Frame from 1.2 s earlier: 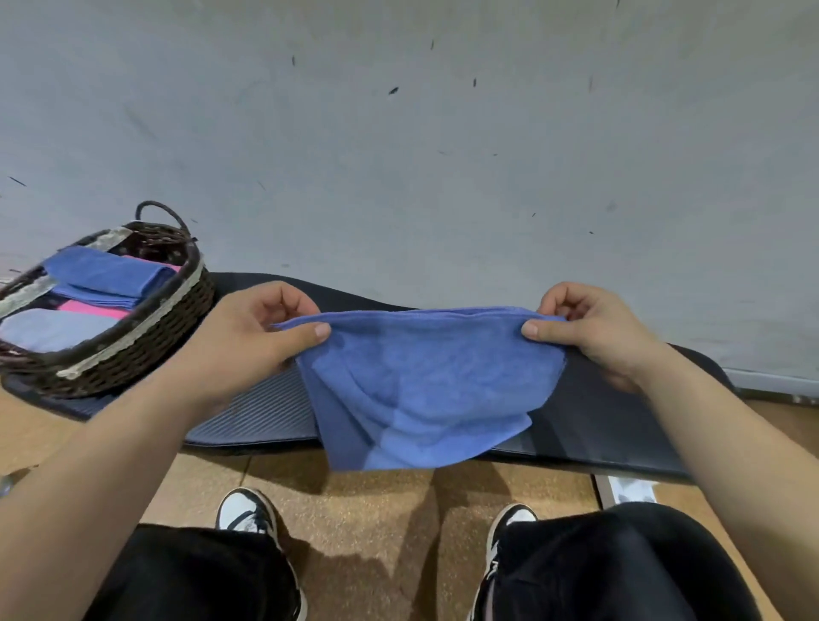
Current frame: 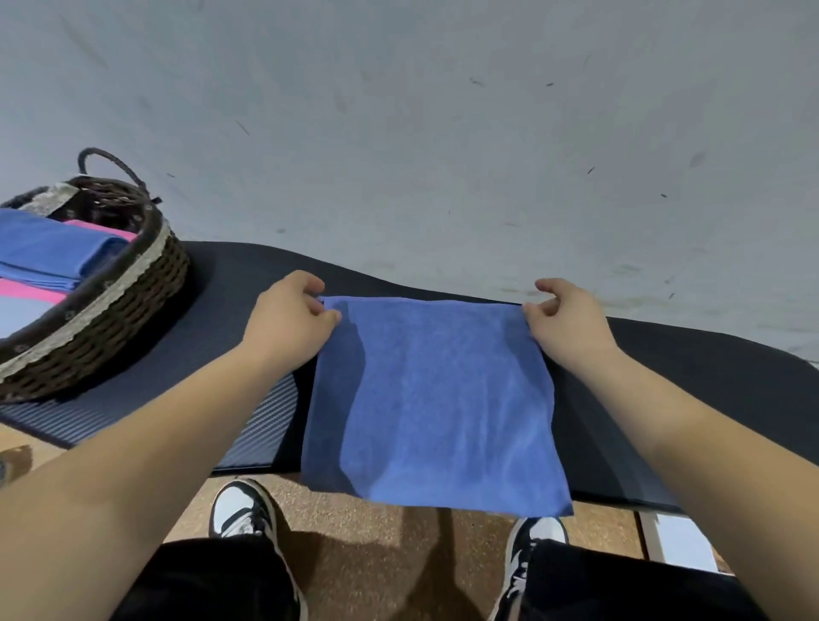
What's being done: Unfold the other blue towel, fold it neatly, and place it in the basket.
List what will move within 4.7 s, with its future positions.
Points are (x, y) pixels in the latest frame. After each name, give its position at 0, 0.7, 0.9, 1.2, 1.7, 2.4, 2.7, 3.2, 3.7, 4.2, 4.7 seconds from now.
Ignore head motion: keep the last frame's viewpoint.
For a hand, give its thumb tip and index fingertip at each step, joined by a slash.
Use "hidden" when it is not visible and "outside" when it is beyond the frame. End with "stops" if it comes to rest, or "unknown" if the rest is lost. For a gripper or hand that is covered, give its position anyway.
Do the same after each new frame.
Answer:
blue towel: (435, 399) (435, 410) (435, 407) (436, 424) (432, 413) (430, 426) (431, 402) (429, 377) (430, 374) (417, 368) (432, 379)
left hand: (336, 310)/(322, 290) (328, 447)/(302, 466) (323, 425)/(301, 438) (330, 430)/(305, 413) (288, 442)/(301, 407) (296, 439)/(300, 452) (316, 356)/(315, 373) (325, 324)/(318, 342) (349, 339)/(333, 305) (342, 324)/(334, 330) (413, 304)/(397, 308)
right hand: (528, 305)/(535, 287) (538, 464)/(567, 482) (543, 451)/(566, 455) (557, 483)/(587, 459) (603, 471)/(567, 428) (575, 440)/(591, 450) (539, 359)/(545, 369) (517, 330)/(518, 335) (501, 321)/(515, 297) (447, 391)/(459, 322) (483, 323)/(484, 352)

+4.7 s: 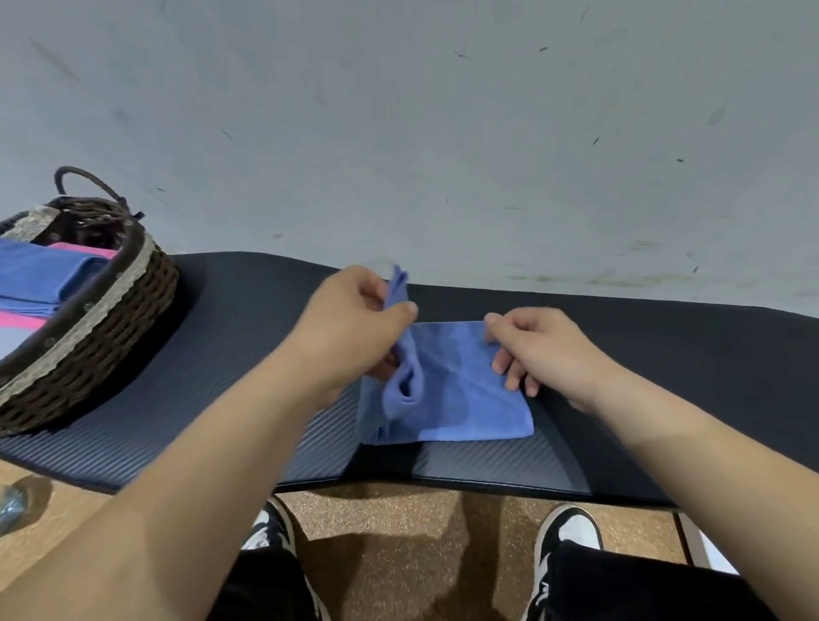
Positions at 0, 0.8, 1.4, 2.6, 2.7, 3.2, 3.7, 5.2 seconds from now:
blue towel: (435, 382) (464, 377) (463, 377) (491, 382) (476, 395) (301, 366) outside outside
left hand: (407, 303)/(391, 309) (436, 357)/(393, 354) (453, 347)/(429, 328) (483, 402)/(496, 312) (454, 411)/(486, 328) (235, 407)/(250, 361) outside outside
right hand: (487, 317)/(492, 348) (498, 341)/(514, 346) (456, 425)/(462, 321) (523, 337)/(520, 310) (502, 369)/(483, 326) (346, 370)/(336, 359) (21, 262)/(94, 284) (70, 284)/(89, 289)

